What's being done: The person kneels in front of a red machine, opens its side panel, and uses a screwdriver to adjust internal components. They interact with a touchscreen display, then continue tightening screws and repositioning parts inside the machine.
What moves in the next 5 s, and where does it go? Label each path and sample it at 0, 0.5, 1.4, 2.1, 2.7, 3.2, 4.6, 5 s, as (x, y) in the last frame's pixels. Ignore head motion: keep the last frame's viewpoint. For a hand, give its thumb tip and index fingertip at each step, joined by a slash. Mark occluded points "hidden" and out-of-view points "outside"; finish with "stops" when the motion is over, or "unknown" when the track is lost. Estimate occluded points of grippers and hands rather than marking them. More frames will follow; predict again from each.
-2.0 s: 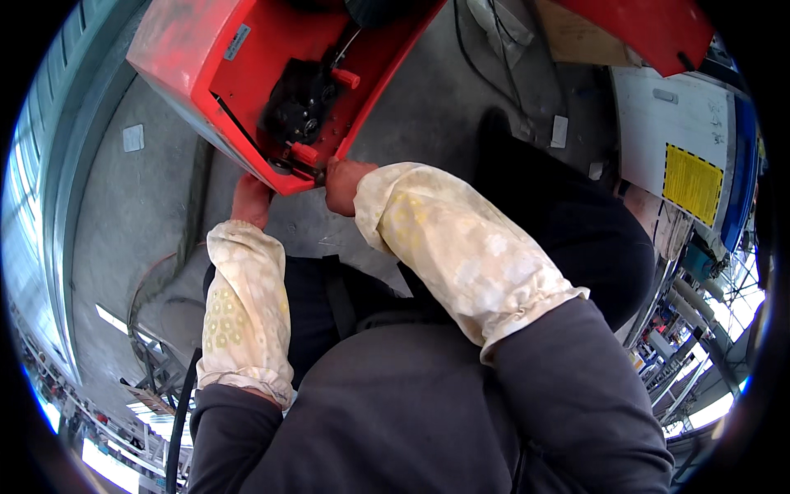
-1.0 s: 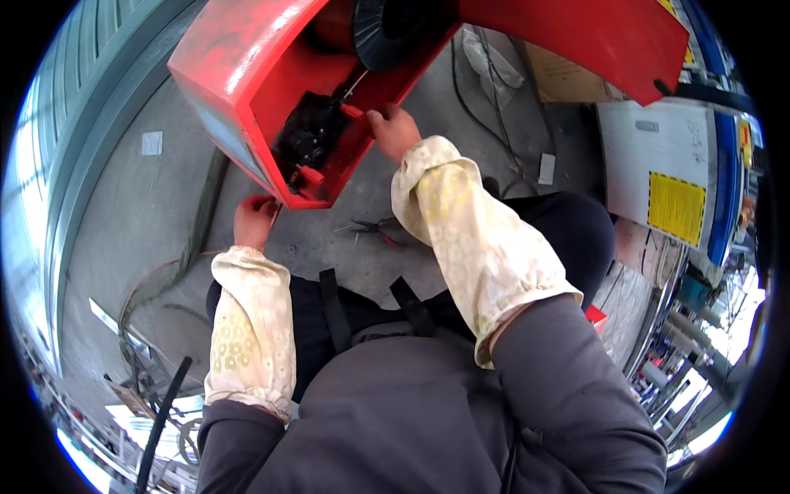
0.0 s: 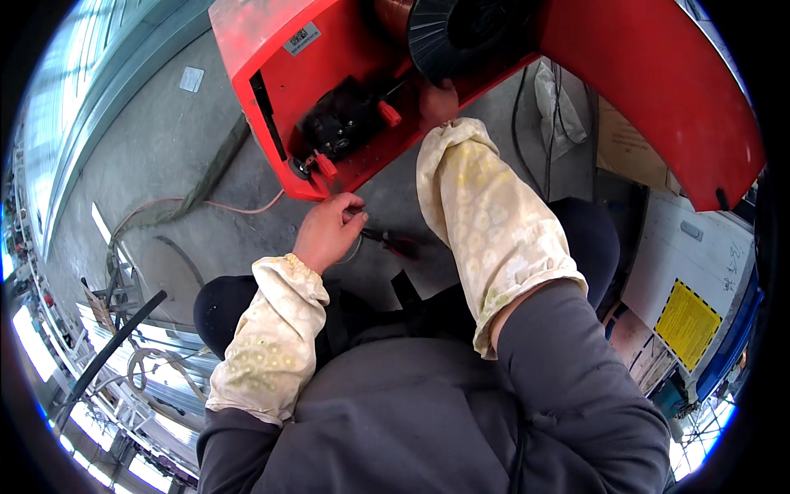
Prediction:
black spool of copper welding wire: (464, 27) (464, 27) (464, 27) (478, 9) (475, 11) (469, 12) stops
left hand: (362, 217)/(358, 204) (344, 171)/(324, 141) (342, 169)/(324, 137) (424, 52)/outside (421, 26)/outside (417, 27)/outside (405, 35)/(371, 6) (419, 49)/(384, 36)
right hand: (417, 74)/(419, 71) (420, 69)/(421, 64) (425, 67)/(418, 68) (412, 76)/(407, 76) (411, 76)/(409, 71) (437, 70)/(432, 63) (422, 65)/(416, 59) (414, 71)/(409, 61)

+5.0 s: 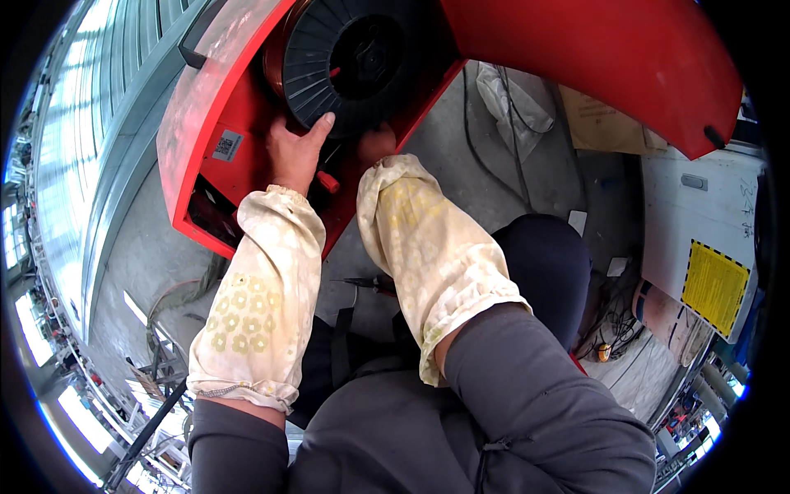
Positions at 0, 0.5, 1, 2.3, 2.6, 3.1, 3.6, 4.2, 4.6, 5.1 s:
black spool of copper welding wire: (358, 59) (352, 61) (352, 59) (356, 60) (357, 59) (355, 64) (357, 60) (331, 90) stops
left hand: (328, 115)/(299, 112) (315, 73)/(271, 39) (318, 105)/(270, 91) (323, 110)/(273, 85) (318, 117)/(273, 83) (310, 96)/(276, 59) (307, 73)/(281, 35) (317, 208)/(315, 201) (332, 178)/(330, 170) (343, 173)/(341, 169)
right hand: (354, 122)/(349, 112) (348, 121)/(349, 114) (351, 116)/(352, 114) (356, 115)/(354, 106) (360, 116)/(357, 103) (354, 125)/(353, 112) (343, 155)/(339, 156) (346, 172)/(344, 174) (330, 200)/(326, 203) (302, 234)/(307, 222)

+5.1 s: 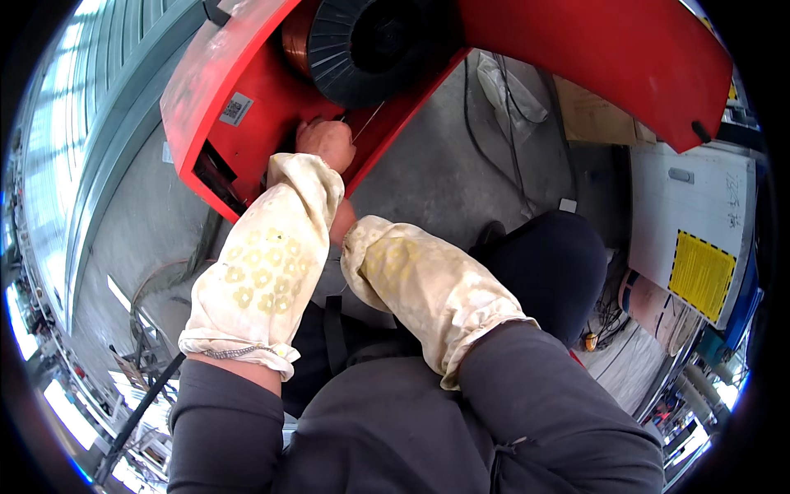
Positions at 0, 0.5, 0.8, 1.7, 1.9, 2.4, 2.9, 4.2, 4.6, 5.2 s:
red-handled needle-nose pliers: (370, 260) (370, 260) (371, 262) (366, 214) (356, 208) (357, 207) (361, 207) hidden hidden hidden
left hand: (351, 145)/(348, 142) (349, 140)/(343, 138) (348, 138)/(341, 136) (348, 136)/(342, 133) (350, 138)/(343, 134) (351, 139)/(345, 139) (353, 140)/(347, 142) (347, 140)/(342, 140) (343, 144)/(343, 145) (324, 112)/(325, 105)
right hand: (303, 206)/(308, 195) (347, 240)/(353, 223) (378, 273)/(378, 253) (368, 232)/(365, 220) (360, 226)/(358, 219) (364, 220)/(357, 207) (363, 218)/(359, 206) (372, 151)/(369, 146) (355, 135)/(357, 138) (349, 134)/(359, 128)

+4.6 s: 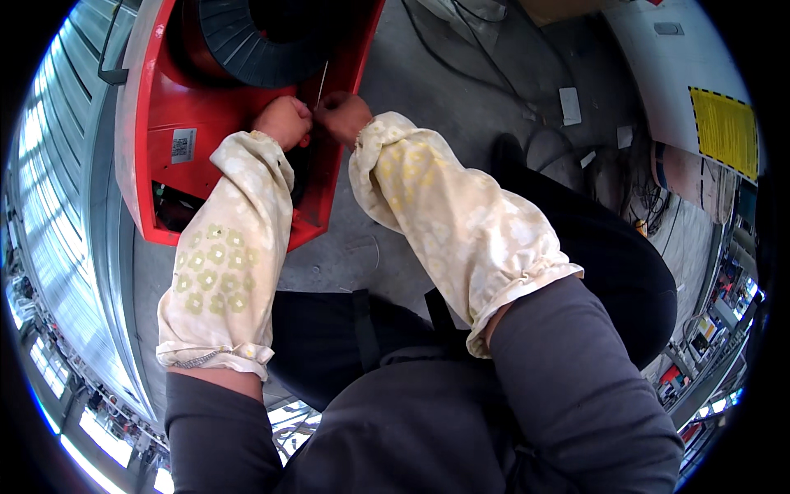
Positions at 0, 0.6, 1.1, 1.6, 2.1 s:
left hand: (309, 127)/(309, 128) (269, 107)/(268, 100) (229, 67)/(204, 57) (264, 88)/(252, 89) (227, 60)/(219, 73)
right hand: (315, 113)/(319, 115) (308, 115)/(317, 105) (310, 116)/(314, 111) (319, 86)/(314, 86) (322, 62)/(321, 56)

